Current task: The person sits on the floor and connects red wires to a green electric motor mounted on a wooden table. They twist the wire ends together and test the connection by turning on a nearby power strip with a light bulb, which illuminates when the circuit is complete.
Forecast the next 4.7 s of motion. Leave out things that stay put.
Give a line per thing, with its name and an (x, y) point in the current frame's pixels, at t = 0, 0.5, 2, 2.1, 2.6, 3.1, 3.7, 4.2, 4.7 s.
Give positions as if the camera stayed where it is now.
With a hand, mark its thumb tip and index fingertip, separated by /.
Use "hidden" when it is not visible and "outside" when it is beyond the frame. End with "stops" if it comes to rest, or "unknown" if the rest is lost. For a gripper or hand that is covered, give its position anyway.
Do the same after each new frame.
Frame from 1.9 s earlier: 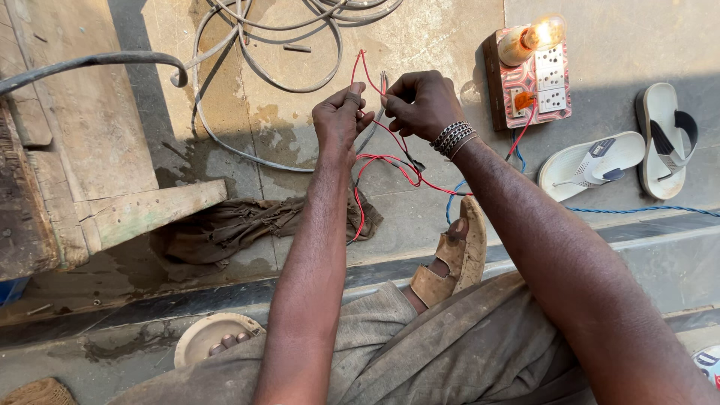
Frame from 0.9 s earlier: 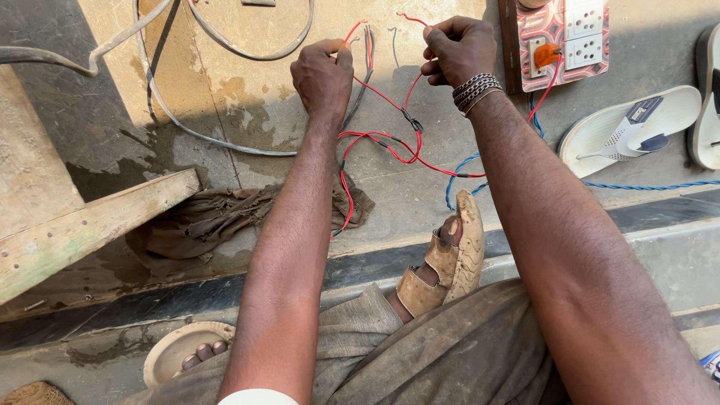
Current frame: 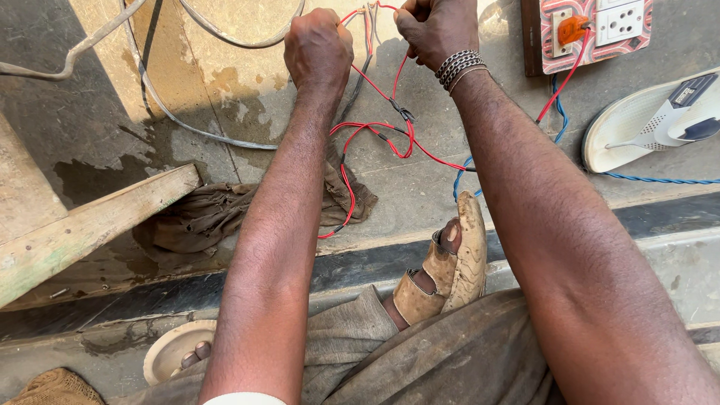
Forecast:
red test wires with orange plug: (388, 128) (384, 128) (388, 130) (389, 130) (387, 128) (387, 128) (389, 141) (370, 183) (375, 387)
left hand: (332, 22)/(332, 32) (329, 22)/(329, 35) (334, 26)/(330, 27) (339, 26)/(333, 27) (336, 27)/(330, 30) (335, 29)/(329, 30) (326, 36)/(330, 48) (261, 137)/(270, 134) (316, 329)/(309, 298)
right hand: (398, 12)/(405, 23) (393, 18)/(400, 23) (399, 22)/(413, 25) (401, 23)/(412, 23) (395, 18)/(403, 24) (393, 18)/(400, 22) (403, 17)/(410, 27) (395, 73)/(398, 82) (346, 404)/(344, 383)

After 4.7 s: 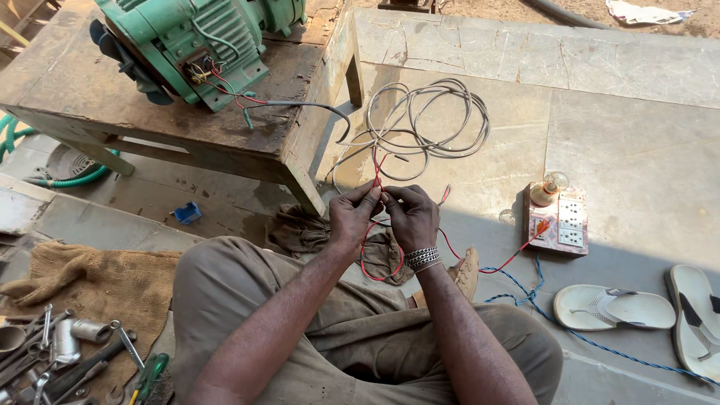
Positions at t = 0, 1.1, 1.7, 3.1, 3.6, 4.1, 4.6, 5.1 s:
red test wires with orange plug: (382, 242) (395, 215) (399, 245) (396, 247) (398, 197) (360, 189) (330, 194) (375, 183)
left hand: (376, 191)/(379, 182) (376, 199)/(379, 184) (388, 199)/(387, 182) (380, 188)/(379, 176) (347, 164)/(350, 159) (267, 125)/(274, 123) (293, 138)/(304, 134) (307, 146)/(314, 147)
right hand: (384, 194)/(386, 190) (396, 179)/(394, 178) (384, 188)/(384, 194) (382, 180)/(388, 180) (419, 155)/(417, 157) (358, 135)/(362, 132) (295, 141)/(293, 133) (419, 174)/(425, 166)

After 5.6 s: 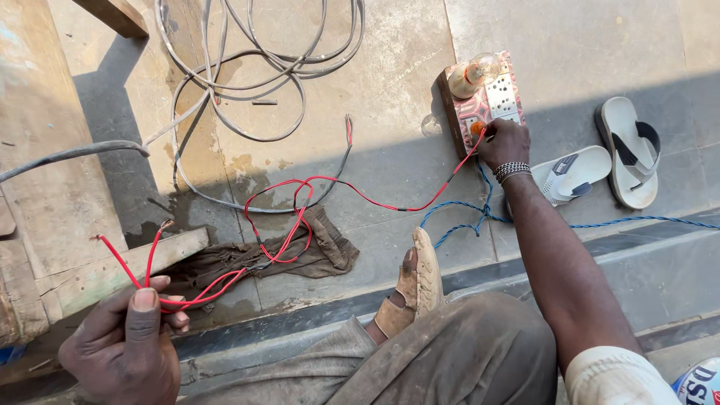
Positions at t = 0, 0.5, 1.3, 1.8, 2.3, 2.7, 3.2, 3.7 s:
red test wires with orange plug: (299, 208) (297, 214) (226, 291) (275, 280) (275, 280) (275, 280) (275, 280) hidden
grey motor cable with taped leads: (45, 160) (45, 160) (45, 160) (45, 160) (45, 160) (45, 160) outside outside
left hand: (145, 293)/(157, 289) (185, 272)/(191, 264) (350, 286)/(347, 275) (550, 326)/(548, 281) unknown
right hand: (475, 137)/(486, 134) (465, 133)/(477, 137) (486, 246)/(494, 231) (605, 339)/(595, 321) (559, 309)/(558, 283) outside outside outside

